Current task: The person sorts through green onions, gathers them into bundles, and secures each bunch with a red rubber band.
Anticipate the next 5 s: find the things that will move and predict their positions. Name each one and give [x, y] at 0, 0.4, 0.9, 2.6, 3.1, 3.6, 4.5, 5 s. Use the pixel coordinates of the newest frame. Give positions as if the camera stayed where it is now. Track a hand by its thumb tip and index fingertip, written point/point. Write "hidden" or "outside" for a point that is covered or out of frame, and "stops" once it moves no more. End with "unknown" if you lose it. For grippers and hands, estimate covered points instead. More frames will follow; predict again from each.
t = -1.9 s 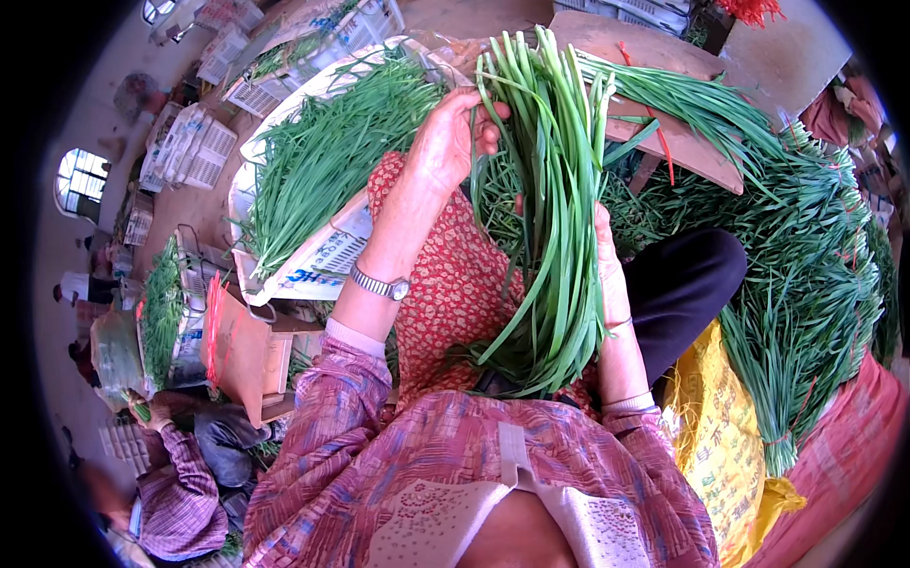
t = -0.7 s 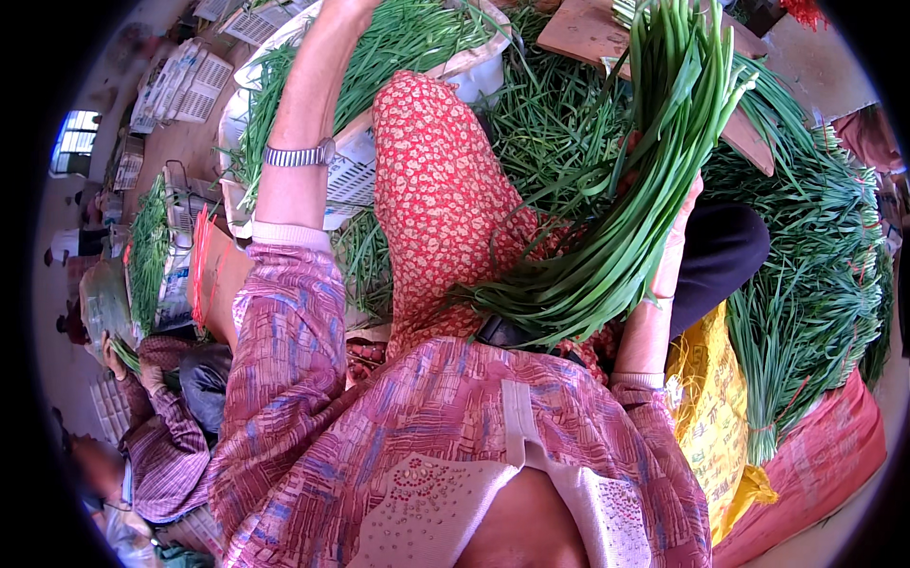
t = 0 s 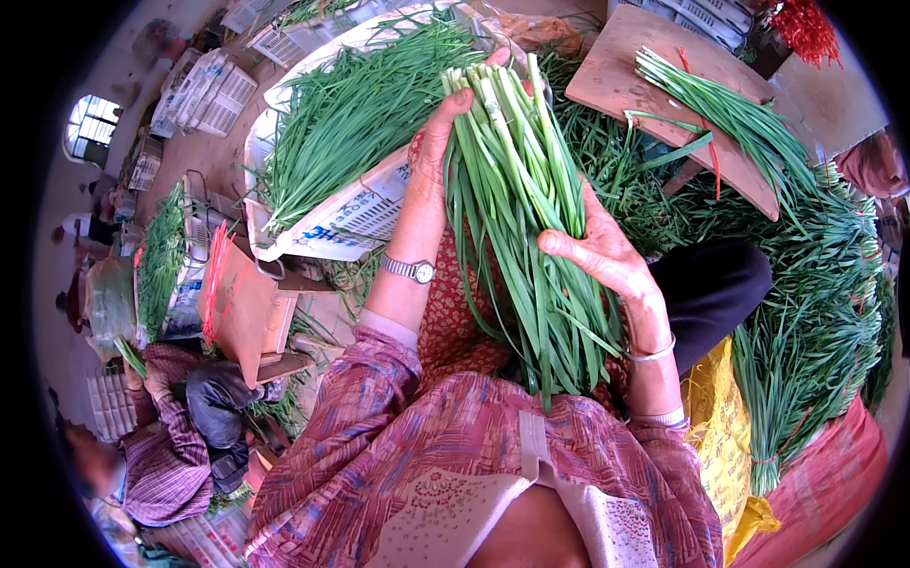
thick bunch of green onions: [526, 220] [548, 221] [581, 227] [461, 69] [613, 98] [582, 168] [518, 62] outside
left hand: [463, 92]/[502, 63] [491, 99]/[540, 70] [561, 107]/[571, 99] outside outside outside outside unknown
right hand: [536, 244]/[551, 165] [611, 168]/[639, 133] [577, 91]/[567, 75] [847, 127]/[843, 115] outside outside [627, 87]/[613, 68] [674, 21]/[678, 17]

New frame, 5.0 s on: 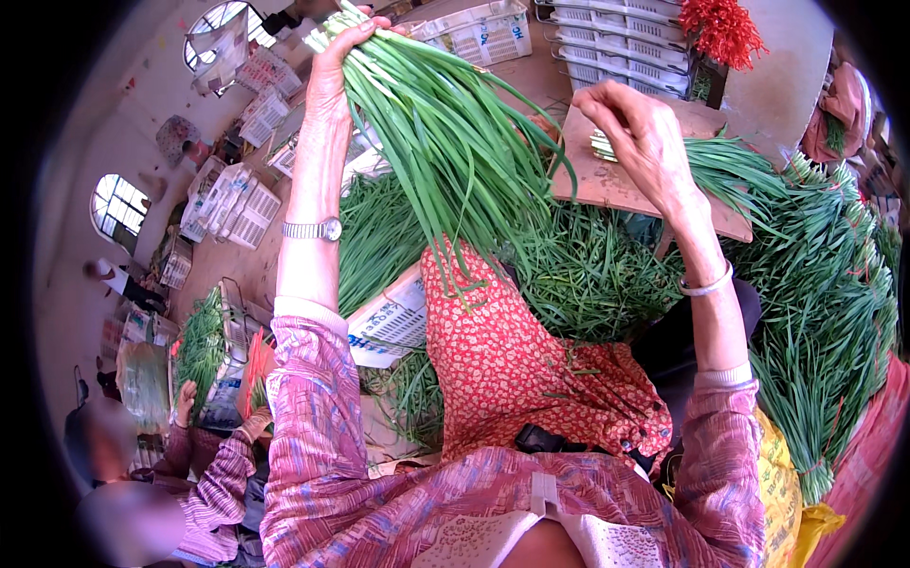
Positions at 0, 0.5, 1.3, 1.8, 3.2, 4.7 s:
thick bunch of green onions: [441, 135] [453, 133] [544, 52] [755, 25] [695, 165] [663, 153]
left hand: [364, 29]/[364, 15] [392, 8]/[401, 2] [700, 37]/[688, 14] outside [647, 186]/[657, 131] [667, 180]/[647, 111]
right hand: [584, 113]/[591, 105] [565, 72]/[555, 69] [548, 92]/[573, 62] [760, 40]/outside [802, 213]/[800, 195] [667, 115]/[664, 99]

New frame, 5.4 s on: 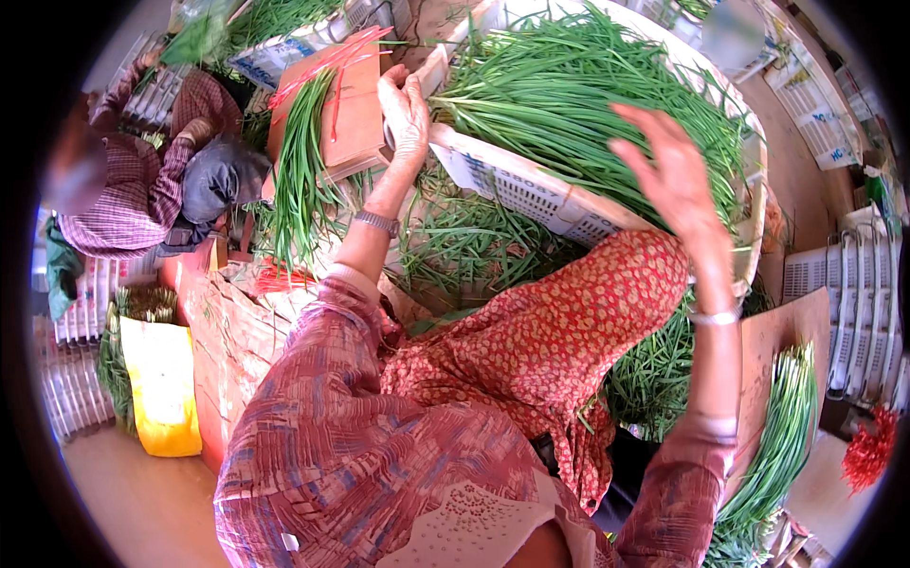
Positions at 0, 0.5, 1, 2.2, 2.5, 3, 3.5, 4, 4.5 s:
bunch of green onions: [555, 121] [555, 121] [552, 109] [604, 132] [603, 134] [745, 128] [853, 332] [803, 348] [799, 313]
left hand: [413, 77]/[401, 68] [412, 84]/[405, 76] [418, 86]/[411, 78] [528, 61]/[522, 45] [536, 56]/[530, 45] [509, 58]/[498, 60] [562, 29]/outside [763, 471]/[801, 419] [785, 381]/[809, 322]
right hand: [615, 145]/[618, 108] [461, 134]/[453, 87] [474, 133]/[460, 103] [546, 57]/[570, 48] [556, 62]/[587, 44] [859, 114]/[851, 106] unknown

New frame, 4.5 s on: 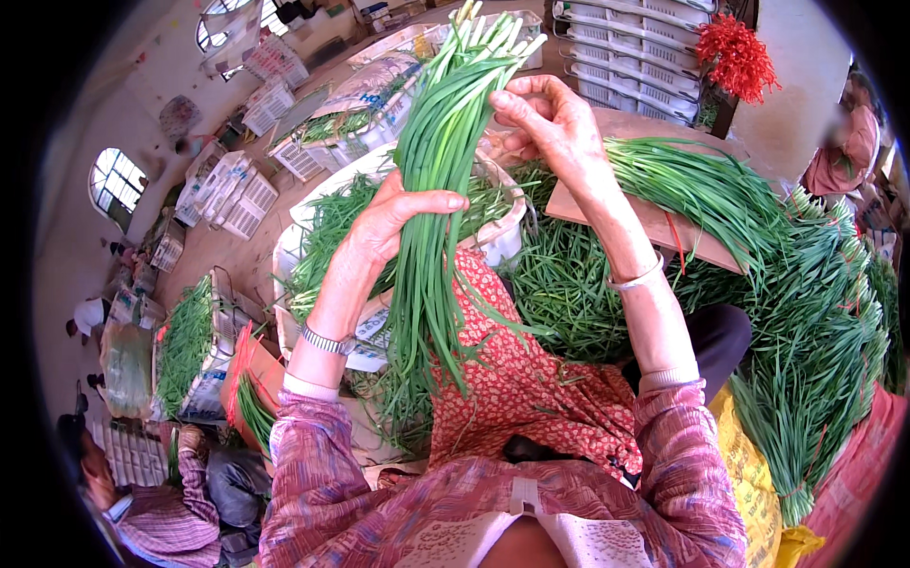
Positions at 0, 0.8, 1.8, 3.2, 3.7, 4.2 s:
bunch of green onions: [438, 177] [402, 197] [442, 200] [418, 226] [407, 236] [414, 243]
left hand: [458, 200]/[453, 166] [402, 239]/[406, 190] [427, 238]/[432, 190] [395, 259]/[405, 212] [383, 256]/[414, 203] [388, 254]/[424, 209]
right hand: [496, 101]/[511, 98] [577, 166]/[595, 140] [498, 164]/[515, 167] [579, 204]/[582, 197] [509, 190]/[508, 172] [533, 195]/[540, 187]

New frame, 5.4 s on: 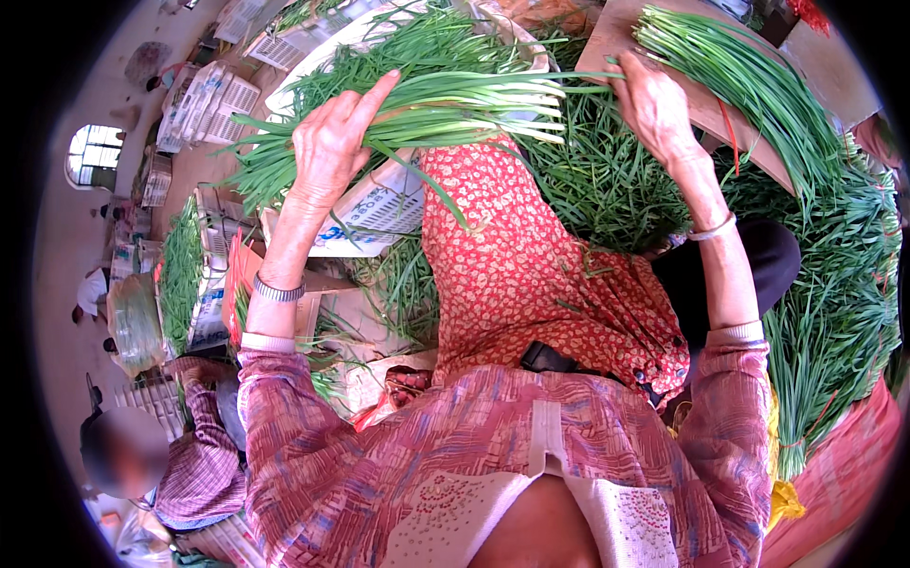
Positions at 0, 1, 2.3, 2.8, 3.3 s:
bunch of green onions: [412, 114] [411, 107] [382, 117] [531, 150] [716, 62]
left hand: [353, 136]/[396, 72] [372, 122]/[420, 57] [389, 156]/[396, 123] [538, 191]/[577, 158] [431, 96]/[442, 23]
right hand: [607, 72]/[620, 67] [537, 99]/[551, 102] [639, 135]/[645, 116] [626, 7]/outside unknown

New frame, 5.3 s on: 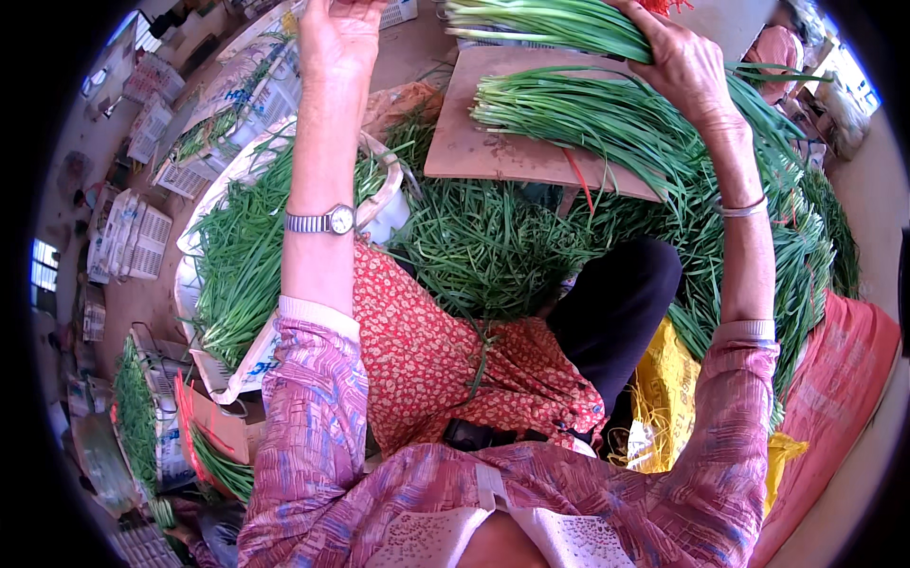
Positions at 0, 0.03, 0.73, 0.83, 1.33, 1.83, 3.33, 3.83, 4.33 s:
bunch of green onions: [604, 28] [622, 35] [571, 104] [575, 107] [591, 116] [604, 116] stops
red tie band: [577, 170] [577, 170] [577, 170] [577, 170] [577, 170] [579, 174] [557, 114] stops
left hand: outside outside [566, 102]/[551, 79] [560, 98]/[548, 79] [549, 152]/[570, 82] [546, 143]/[556, 80] [540, 60]/[528, 51] [539, 84]/[532, 93] [535, 74]/[523, 82]
right hand: [632, 61]/[620, 16] [643, 61]/[627, 11] [565, 106]/[563, 71] [561, 103]/[567, 75] [570, 99]/[570, 83] [603, 198]/[590, 188] [560, 96]/[561, 95] [553, 96]/[556, 90] [557, 105]/[556, 102]

